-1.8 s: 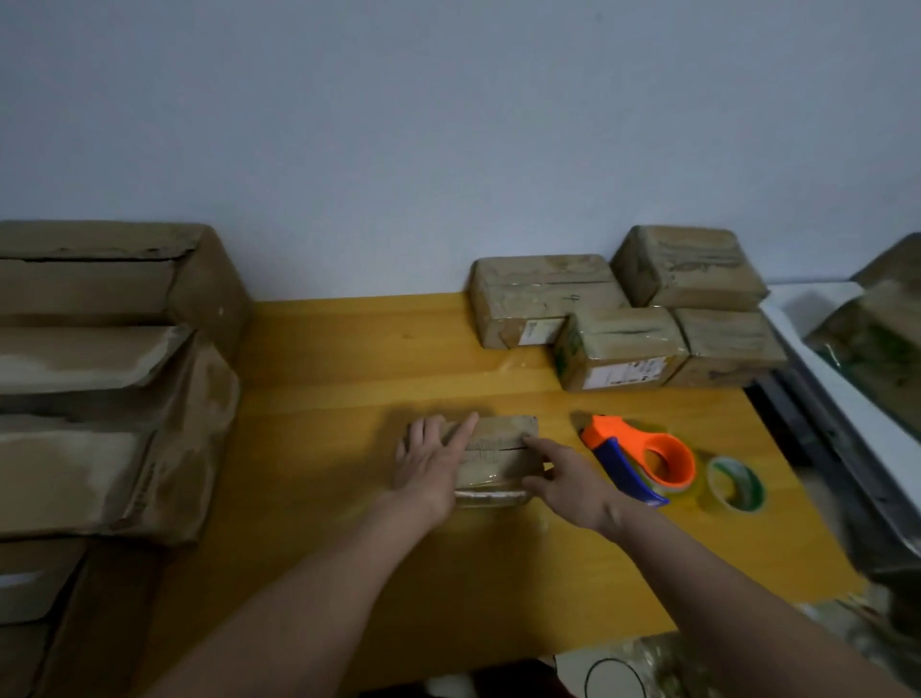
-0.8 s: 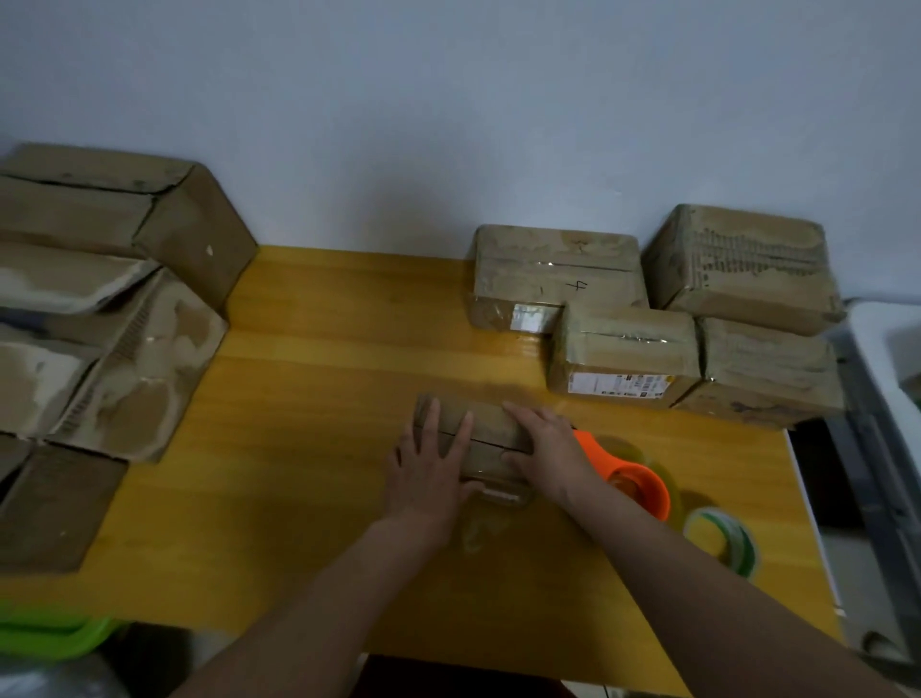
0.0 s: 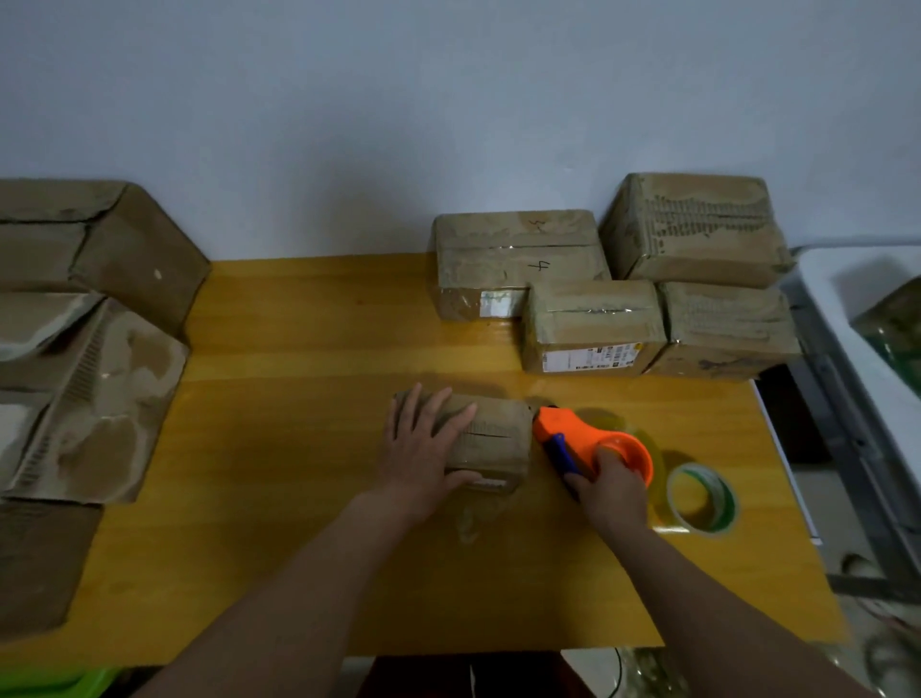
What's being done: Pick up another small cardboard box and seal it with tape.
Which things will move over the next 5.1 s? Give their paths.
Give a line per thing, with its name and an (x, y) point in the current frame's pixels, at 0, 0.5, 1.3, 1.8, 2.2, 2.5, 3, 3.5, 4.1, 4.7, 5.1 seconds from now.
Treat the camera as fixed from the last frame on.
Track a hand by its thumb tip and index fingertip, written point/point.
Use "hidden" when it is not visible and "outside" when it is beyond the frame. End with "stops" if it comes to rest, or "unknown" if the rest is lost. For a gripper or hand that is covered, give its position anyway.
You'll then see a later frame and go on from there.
orange and blue tape dispenser: (591, 450) (579, 422) (488, 406) (485, 406) (480, 413) (484, 420) (458, 416) (454, 420) (454, 422) (457, 418) (523, 417)
left hand: (481, 471)/(471, 397) (473, 472)/(456, 387) (470, 475)/(444, 390) (401, 393)/(417, 397) (416, 399)/(417, 408) (397, 413)/(399, 415) (373, 405)/(380, 407) (395, 416)/(372, 455) (426, 499)/(383, 384) (436, 475)/(419, 385) (440, 475)/(412, 383)
right hand: (570, 477)/(597, 463) (585, 393)/(592, 439) (475, 347)/(503, 397) (482, 344)/(508, 392) (446, 395)/(488, 409) (451, 399)/(503, 413) (415, 389)/(480, 396) (411, 398)/(472, 401) (418, 378)/(479, 408) (419, 391)/(478, 400) (482, 403)/(529, 378)

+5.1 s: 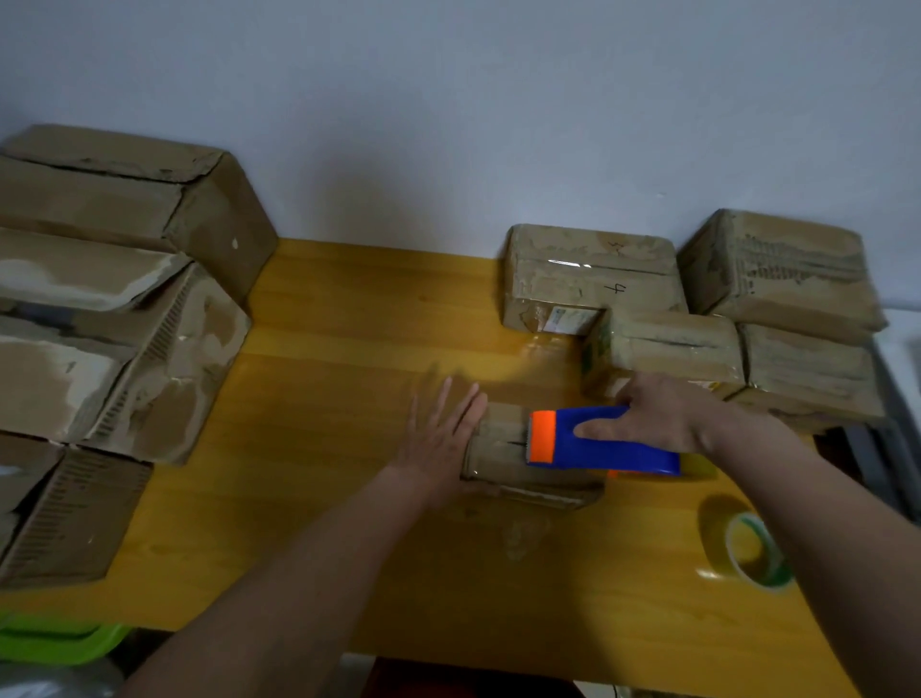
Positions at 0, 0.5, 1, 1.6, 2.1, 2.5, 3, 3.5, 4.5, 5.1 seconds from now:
small cardboard box: (528, 459) (557, 467) (543, 453) (490, 415) (502, 415) (499, 417) (490, 426) (479, 425) (452, 412) (454, 413)
orange and blue tape dispenser: (602, 442) (597, 440) (665, 451) (620, 448) (670, 473) (624, 465) (651, 478) (633, 486) stops
left hand: (501, 487)/(481, 389) (548, 496)/(523, 381) (542, 495)/(524, 386) (542, 478)/(533, 379) (562, 461)/(533, 377) (556, 481)/(531, 371) (530, 479)/(483, 369) (421, 465)/(443, 377) (428, 477)/(414, 388) (392, 474)/(412, 433)
right hand: (567, 423)/(606, 403) (562, 417)/(613, 417) (634, 430)/(669, 429) (598, 426)/(630, 457) (644, 449)/(677, 474) (607, 456)/(637, 458) (620, 480)/(656, 479) (523, 406)/(535, 378) (410, 482)/(426, 437) (426, 483)/(444, 431)

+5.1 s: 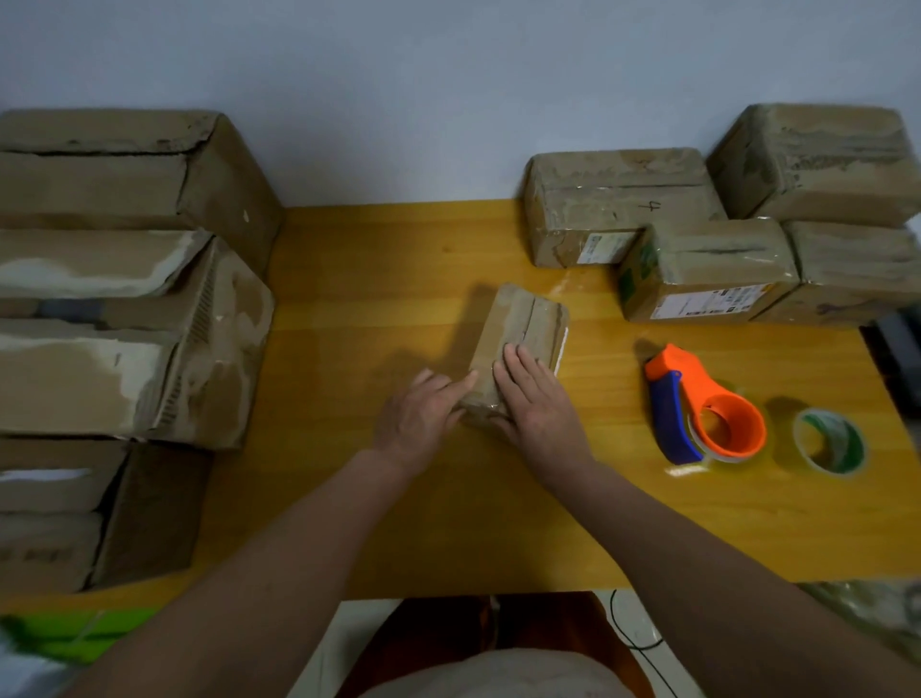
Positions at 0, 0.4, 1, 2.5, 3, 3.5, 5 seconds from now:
small cardboard box: (515, 351) (521, 355) (512, 363) (550, 335) (550, 335) (550, 335) (539, 335)
orange and blue tape dispenser: (699, 407) (699, 407) (699, 407) (673, 436) (681, 452) (718, 468) (647, 385)
left hand: (459, 422)/(473, 379) (498, 422)/(506, 397) (504, 421)/(495, 419) (617, 361)/(620, 354) (576, 392)/(586, 392) (528, 409)/(535, 407) (522, 432)/(533, 369)
right hand: (494, 427)/(503, 372) (513, 417)/(509, 398) (492, 317)/(507, 303) (711, 475)/(689, 463) (688, 467)/(683, 453) (712, 478)/(692, 464) (610, 378)/(630, 368)

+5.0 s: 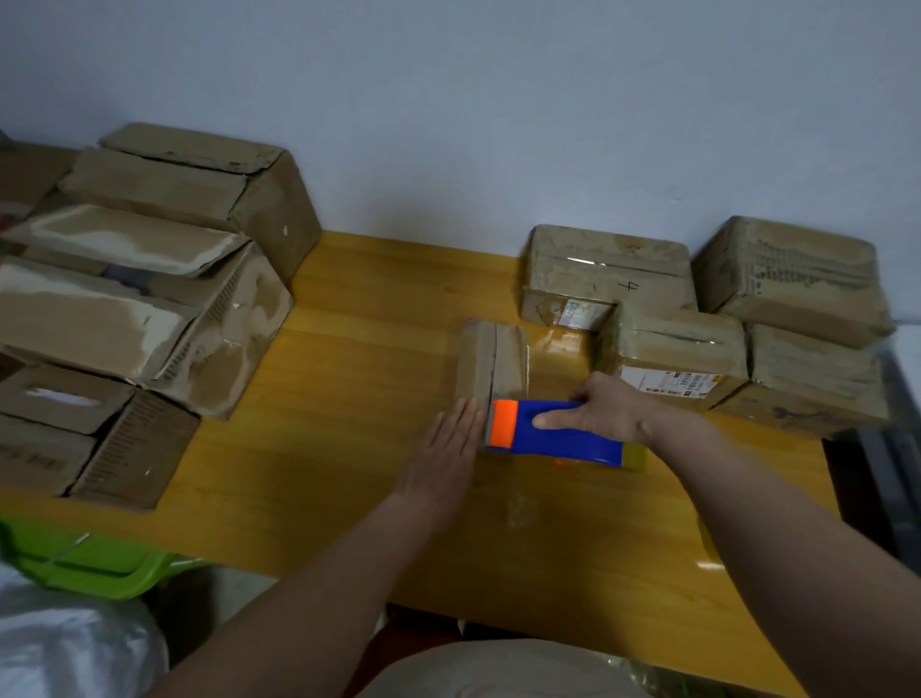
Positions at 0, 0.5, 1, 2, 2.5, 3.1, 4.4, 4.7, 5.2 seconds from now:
small cardboard box: (491, 374) (496, 387) (495, 386) (471, 385) (477, 381) (437, 399) (429, 399) (432, 400) (435, 405)
orange and blue tape dispenser: (558, 433) (613, 441) (624, 442) (621, 398) (637, 463) (634, 482) stops
left hand: (455, 456)/(477, 402) (469, 465)/(483, 400) (486, 467)/(511, 404) (515, 501)/(504, 400) (460, 414)/(521, 365) (465, 445)/(465, 356) (485, 429)/(485, 366) (490, 433)/(482, 362) (490, 419)/(474, 350)
right hand: (531, 421)/(559, 420) (587, 431)/(608, 430) (601, 429)/(615, 421) (579, 389)/(585, 392) (610, 519)/(639, 507) (491, 434)/(500, 437) (477, 370)/(476, 361) (490, 356)/(474, 357) (517, 415)/(511, 400)

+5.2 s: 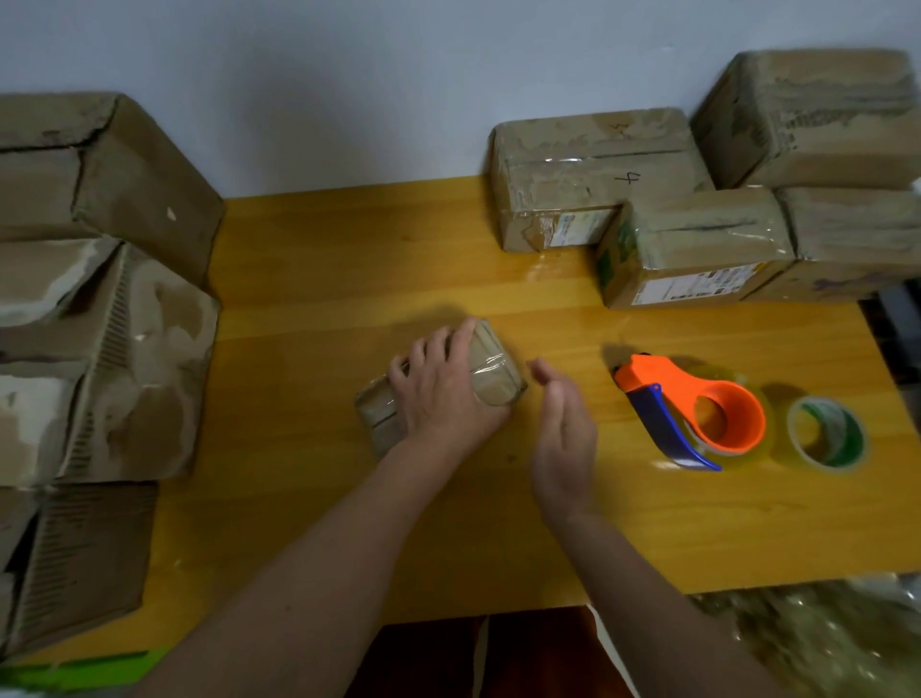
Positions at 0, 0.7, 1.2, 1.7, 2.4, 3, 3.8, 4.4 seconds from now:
small cardboard box: (442, 390) (452, 411) (447, 413) (490, 405) (532, 356) (549, 367) stops
orange and blue tape dispenser: (689, 410) (689, 410) (689, 410) (689, 410) (691, 398) (707, 464) (708, 523) (682, 455)
left hand: (514, 390)/(471, 311) (487, 440)/(441, 317) (458, 329)/(450, 320) (462, 327)/(453, 323) (557, 429)/(564, 362) (630, 380)/(626, 368) (574, 446)/(580, 450) (491, 423)/(495, 429)
right hand: (553, 382)/(533, 361) (516, 337)/(504, 326) (486, 374)/(502, 336) (485, 403)/(527, 337) (659, 435)/(703, 410) (744, 497)/(718, 478) (703, 537)/(681, 509) (645, 446)/(679, 427)

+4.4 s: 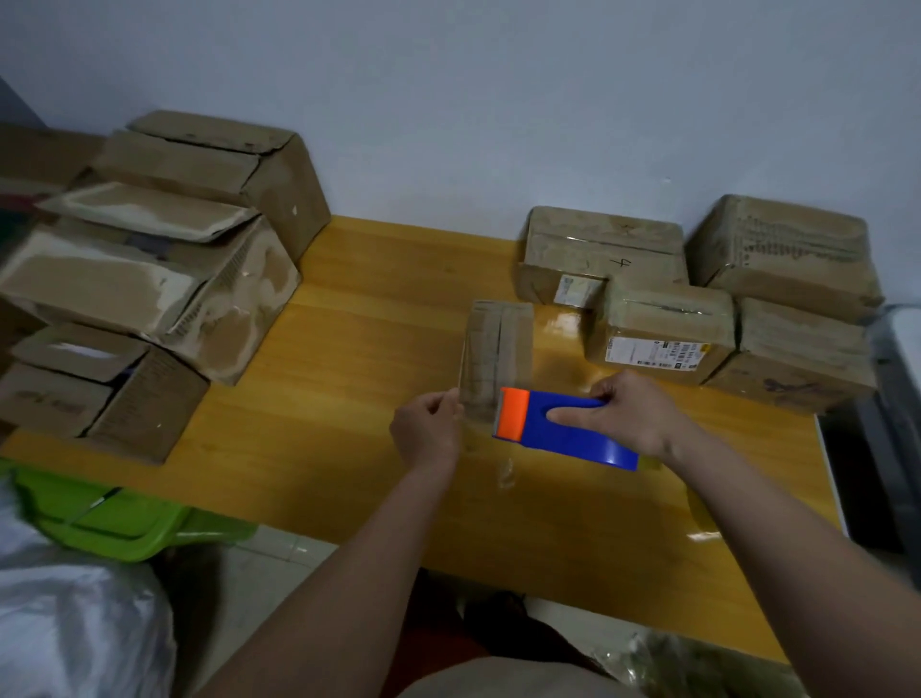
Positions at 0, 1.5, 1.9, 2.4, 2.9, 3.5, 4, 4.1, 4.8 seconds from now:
small cardboard box: (497, 360) (497, 360) (497, 360) (510, 359) (501, 358) (489, 358) (425, 370) (422, 370) (411, 366)
orange and blue tape dispenser: (567, 427) (566, 402) (600, 427) (644, 440) (592, 409) (627, 449) (623, 463) stops
left hand: (451, 390)/(455, 399) (459, 379)/(456, 383) (461, 379)/(452, 375) (519, 454)/(537, 376) (518, 454)/(531, 368) (475, 392)/(540, 360) (457, 427)/(453, 322) (459, 425)/(447, 322) (461, 419)/(467, 348)
right hand: (543, 415)/(586, 428) (544, 384)/(577, 401) (577, 408)/(610, 426) (623, 422)/(644, 440) (566, 379)/(596, 391) (612, 443)/(649, 458) (528, 385)/(521, 383) (489, 359)/(478, 346) (459, 346)/(454, 346)

